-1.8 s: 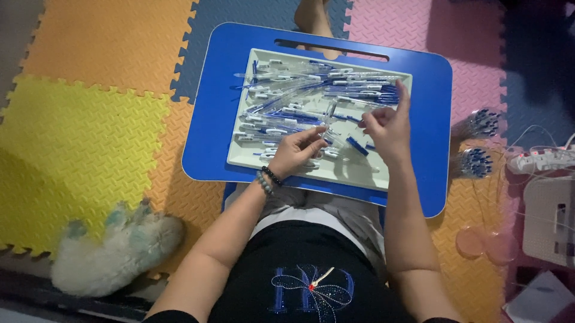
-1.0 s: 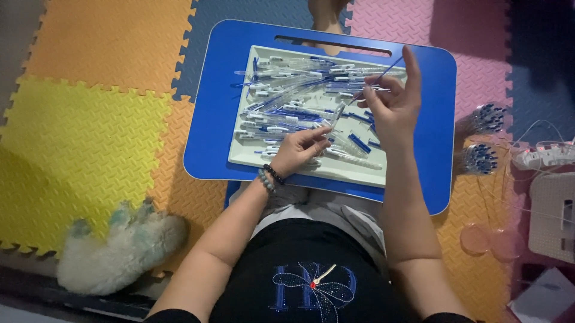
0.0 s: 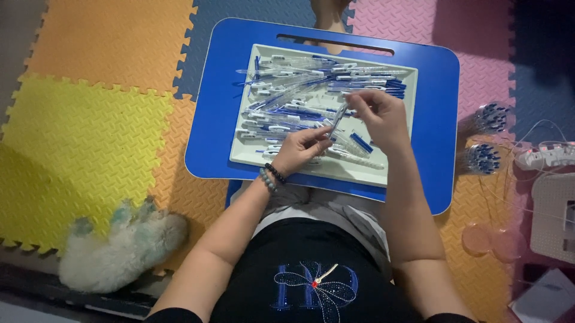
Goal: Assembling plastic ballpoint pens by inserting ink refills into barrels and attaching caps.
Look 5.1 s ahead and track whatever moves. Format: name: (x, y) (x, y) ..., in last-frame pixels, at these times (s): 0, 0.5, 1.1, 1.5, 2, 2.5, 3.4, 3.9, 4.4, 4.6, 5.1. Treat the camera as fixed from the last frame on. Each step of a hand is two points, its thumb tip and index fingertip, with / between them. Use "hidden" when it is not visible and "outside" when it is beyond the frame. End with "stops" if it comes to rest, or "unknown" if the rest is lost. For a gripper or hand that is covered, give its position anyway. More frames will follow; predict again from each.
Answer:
short blue pen cap piece: hidden (360, 114) (360, 114) (360, 114) (360, 113) (364, 106) (351, 116) (341, 121) hidden hidden hidden
right hand: (352, 100)/(350, 96) (374, 116)/(378, 112) (365, 122)/(365, 113) (372, 115)/(373, 113) (364, 117)/(362, 111) (370, 113)/(370, 113) (349, 124)/(352, 112) (348, 114)/(349, 111) (335, 125)/(342, 122) (338, 124)/(342, 123) (349, 115)/(352, 114)

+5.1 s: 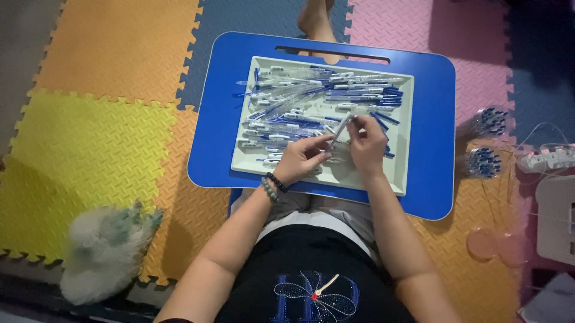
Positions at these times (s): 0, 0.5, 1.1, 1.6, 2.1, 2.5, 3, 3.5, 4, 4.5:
short blue pen cap piece: hidden (366, 106) (361, 111) (358, 112) (355, 113) hidden hidden hidden hidden hidden
right hand: (348, 121)/(351, 119) (377, 97)/(383, 91) (367, 98)/(369, 94) (364, 100)/(365, 97) (360, 102)/(361, 99) (358, 105)/(358, 99) (352, 109)/(354, 107) stops

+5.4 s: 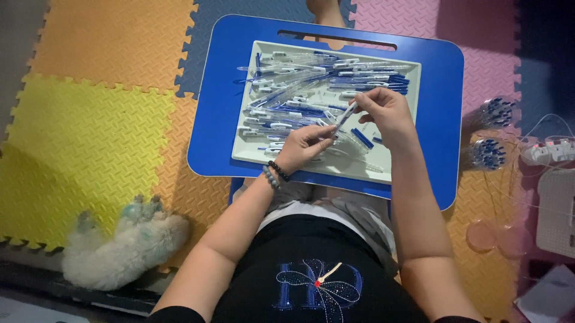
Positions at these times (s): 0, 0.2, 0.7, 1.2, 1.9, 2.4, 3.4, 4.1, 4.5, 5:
clear pen barrel with white clip: (346, 116) (345, 116) (344, 117) (492, 106) hidden hidden hidden hidden hidden hidden
clear pen barrel with white clip: hidden hidden hidden hidden hidden hidden hidden (309, 112) (330, 105) (339, 110)
left hand: (331, 142)/(336, 126) (332, 142)/(336, 127) (334, 143)/(336, 126) (329, 137)/(335, 128) (326, 138)/(333, 129) (327, 135)/(333, 128) (327, 136)/(333, 128) (323, 129)/(327, 125) (325, 133)/(327, 120) (329, 137)/(333, 123)
right hand: (357, 95)/(358, 101) (356, 96)/(360, 102) (355, 103)/(360, 92) (536, 102)/(552, 99) (488, 160)/(486, 156) (383, 114)/(387, 113) (349, 104)/(350, 102) (337, 142)/(336, 139) (369, 126)/(374, 124) (377, 91)/(380, 91)

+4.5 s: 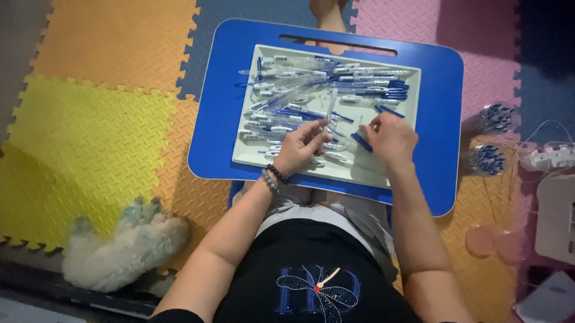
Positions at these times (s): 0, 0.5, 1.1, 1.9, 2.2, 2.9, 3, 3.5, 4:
clear pen barrel with white clip: (331, 108) (340, 113) (343, 112) (343, 112) (323, 103) (324, 102) (325, 102) (329, 104) (339, 112)
right hand: (370, 129)/(375, 126) (378, 93)/(381, 94) (360, 85)/(360, 85) (354, 93)/(356, 95) (337, 132)/(336, 126) (330, 116)/(330, 111) (329, 116)/(329, 110) (355, 116)/(354, 112) (363, 80)/(398, 43)

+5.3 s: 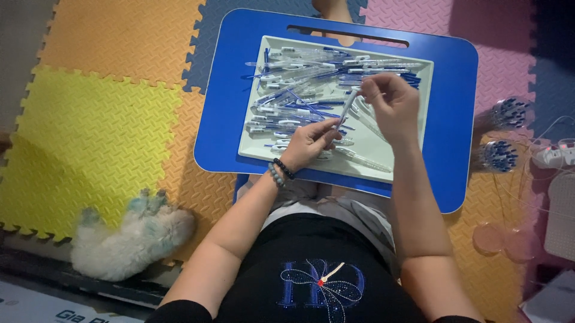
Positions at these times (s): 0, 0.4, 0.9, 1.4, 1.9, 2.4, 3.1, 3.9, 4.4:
short blue pen cap piece: hidden hidden hidden hidden hidden (369, 99) (364, 88) (368, 78) (362, 80)
right hand: (364, 80)/(365, 81) (389, 106)/(390, 102) (388, 114)/(389, 109) (389, 112)/(389, 108) (388, 108)/(390, 106) (366, 107)/(371, 94) (359, 94)/(364, 89) (359, 80)/(372, 63) (365, 73)/(366, 60)

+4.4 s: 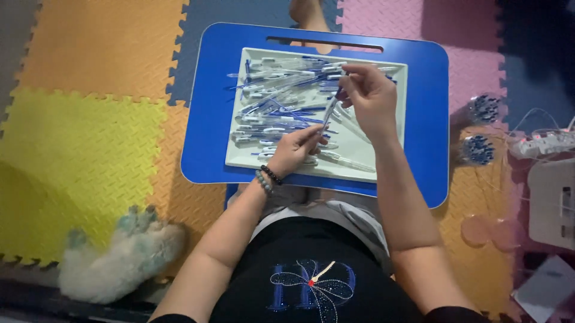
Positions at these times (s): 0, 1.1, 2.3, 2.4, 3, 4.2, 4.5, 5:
right hand: (344, 80)/(344, 68) (343, 87)/(341, 77) (339, 90)/(345, 81) (339, 90)/(345, 81) (338, 95)/(343, 95) (336, 96)/(344, 102) (337, 92)/(343, 99) (340, 91)/(342, 96)

